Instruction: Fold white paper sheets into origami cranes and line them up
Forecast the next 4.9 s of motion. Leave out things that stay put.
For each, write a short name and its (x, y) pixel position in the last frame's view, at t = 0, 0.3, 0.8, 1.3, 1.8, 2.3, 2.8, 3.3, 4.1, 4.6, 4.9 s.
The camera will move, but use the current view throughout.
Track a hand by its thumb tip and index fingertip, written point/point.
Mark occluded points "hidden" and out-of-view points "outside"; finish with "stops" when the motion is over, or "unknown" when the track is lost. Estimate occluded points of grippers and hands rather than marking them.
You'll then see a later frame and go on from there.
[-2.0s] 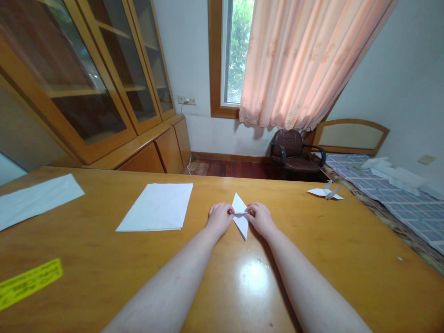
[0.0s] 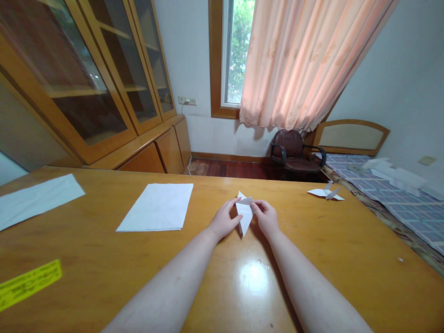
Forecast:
partly folded white origami paper: (244, 213) (245, 214) (239, 214) (244, 216) (248, 227) (236, 210) (235, 210) (239, 209) stops
left hand: (240, 216)/(241, 198) (236, 214)/(242, 201) (235, 207)/(236, 208) (240, 214)/(237, 194) (243, 227)/(254, 224) (238, 220)/(236, 205) (232, 213)/(221, 200) (238, 219)/(239, 211) (239, 222)/(235, 216) (236, 216)/(234, 217) (236, 216)/(233, 219)
right hand: (253, 205)/(251, 205) (253, 204)/(252, 205) (251, 207)/(245, 209) (248, 208)/(247, 201) (248, 213)/(247, 214) (236, 223)/(235, 206) (238, 223)/(243, 204) (242, 220)/(245, 203) (242, 220)/(242, 218) (244, 215)/(244, 219) (245, 216)/(245, 219)

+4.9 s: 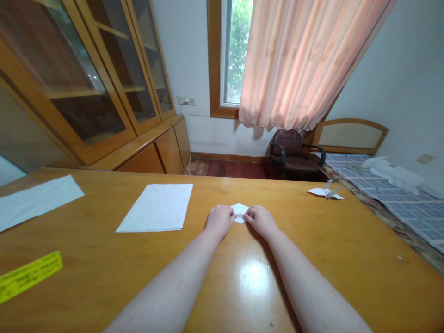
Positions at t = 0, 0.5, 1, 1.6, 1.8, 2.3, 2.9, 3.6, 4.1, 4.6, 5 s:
left hand: (236, 216)/(233, 219) (235, 215)/(232, 215) (234, 215)/(233, 210) (224, 211)/(228, 199) (227, 207)/(233, 204) (239, 218)/(243, 212) (238, 217)/(238, 210) (239, 220)/(240, 208) (232, 214)/(237, 208) (239, 218)/(237, 214) (237, 216)/(234, 216)
right hand: (244, 216)/(245, 218) (245, 216)/(248, 219) (249, 216)/(251, 213) (248, 216)/(243, 204) (248, 216)/(241, 208) (247, 215)/(245, 208) (245, 213)/(244, 213) (242, 217)/(238, 206) (243, 220)/(241, 207) (241, 217)/(239, 215) (243, 216)/(241, 218)

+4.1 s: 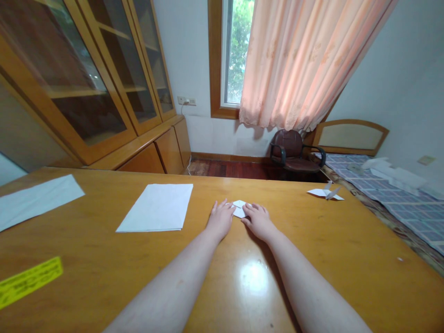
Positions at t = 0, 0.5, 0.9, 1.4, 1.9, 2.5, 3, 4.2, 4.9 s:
partly folded white origami paper: (239, 209) (238, 209) (238, 212) (239, 213) (239, 213) (240, 213) (241, 210) (236, 213) (240, 219)
left hand: (232, 214)/(237, 208) (239, 218)/(237, 215) (237, 216)/(234, 217) (235, 216)/(233, 217) (235, 215)/(232, 219) (235, 217)/(238, 217) (247, 231)/(249, 216) (234, 215)/(230, 204) (237, 219)/(234, 215)
right hand: (243, 220)/(241, 208) (241, 218)/(239, 215) (243, 216)/(241, 218) (244, 217)/(245, 218) (244, 215)/(246, 217) (246, 215)/(251, 212) (249, 212)/(255, 205) (243, 217)/(236, 213) (242, 220)/(243, 206)

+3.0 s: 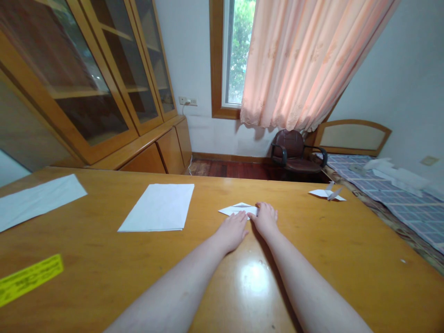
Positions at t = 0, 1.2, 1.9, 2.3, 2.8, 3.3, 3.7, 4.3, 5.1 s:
partly folded white origami paper: (242, 210) (237, 214) (241, 219) (241, 221) (243, 222) (241, 219) (244, 215) (243, 214) (239, 211)
left hand: (249, 232)/(250, 217) (235, 215)/(231, 205) (239, 219)/(236, 215) (239, 220)/(239, 216) (242, 224)/(242, 218) (236, 217)/(239, 218) (237, 220)/(244, 211) (238, 216)/(246, 211) (244, 222)/(239, 206)
right hand: (250, 213)/(256, 205) (244, 218)/(237, 213) (243, 220)/(244, 207) (241, 220)/(244, 220) (244, 219)/(246, 221) (245, 219)/(242, 220) (251, 215)/(246, 215) (247, 214)/(245, 218) (240, 224)/(237, 207)

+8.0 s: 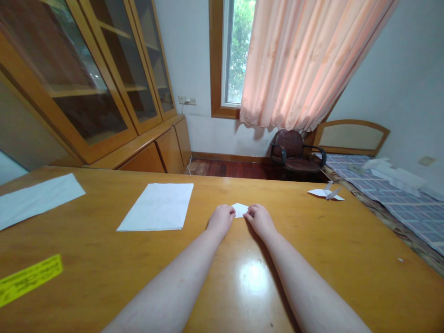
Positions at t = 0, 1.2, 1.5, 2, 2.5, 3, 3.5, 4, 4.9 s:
left hand: (234, 215)/(236, 215) (231, 211)/(233, 211) (237, 217)/(235, 212) (231, 213)/(235, 210) (234, 214)/(237, 213) (238, 218)/(238, 210) (239, 221)/(239, 211) (233, 215)/(239, 212) (239, 219)/(241, 208)
right hand: (245, 214)/(247, 216) (248, 217)/(240, 216) (244, 217)/(240, 214) (245, 216)/(242, 215) (246, 215)/(245, 209) (243, 216)/(241, 214) (244, 216)/(242, 215) (242, 223)/(237, 214) (240, 221)/(238, 212)

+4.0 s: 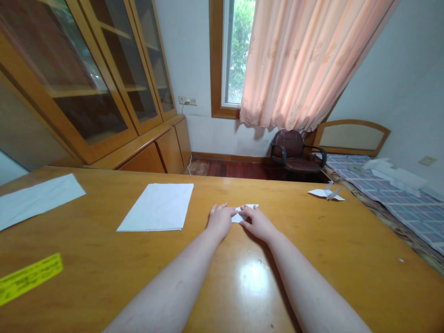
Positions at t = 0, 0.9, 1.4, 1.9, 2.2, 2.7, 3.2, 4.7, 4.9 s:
right hand: (242, 223)/(237, 214) (240, 221)/(239, 213) (242, 217)/(239, 214) (246, 216)/(245, 218) (247, 215)/(248, 216) (250, 214)/(253, 207) (253, 212)/(254, 205) (240, 222)/(236, 213) (240, 222)/(236, 213)

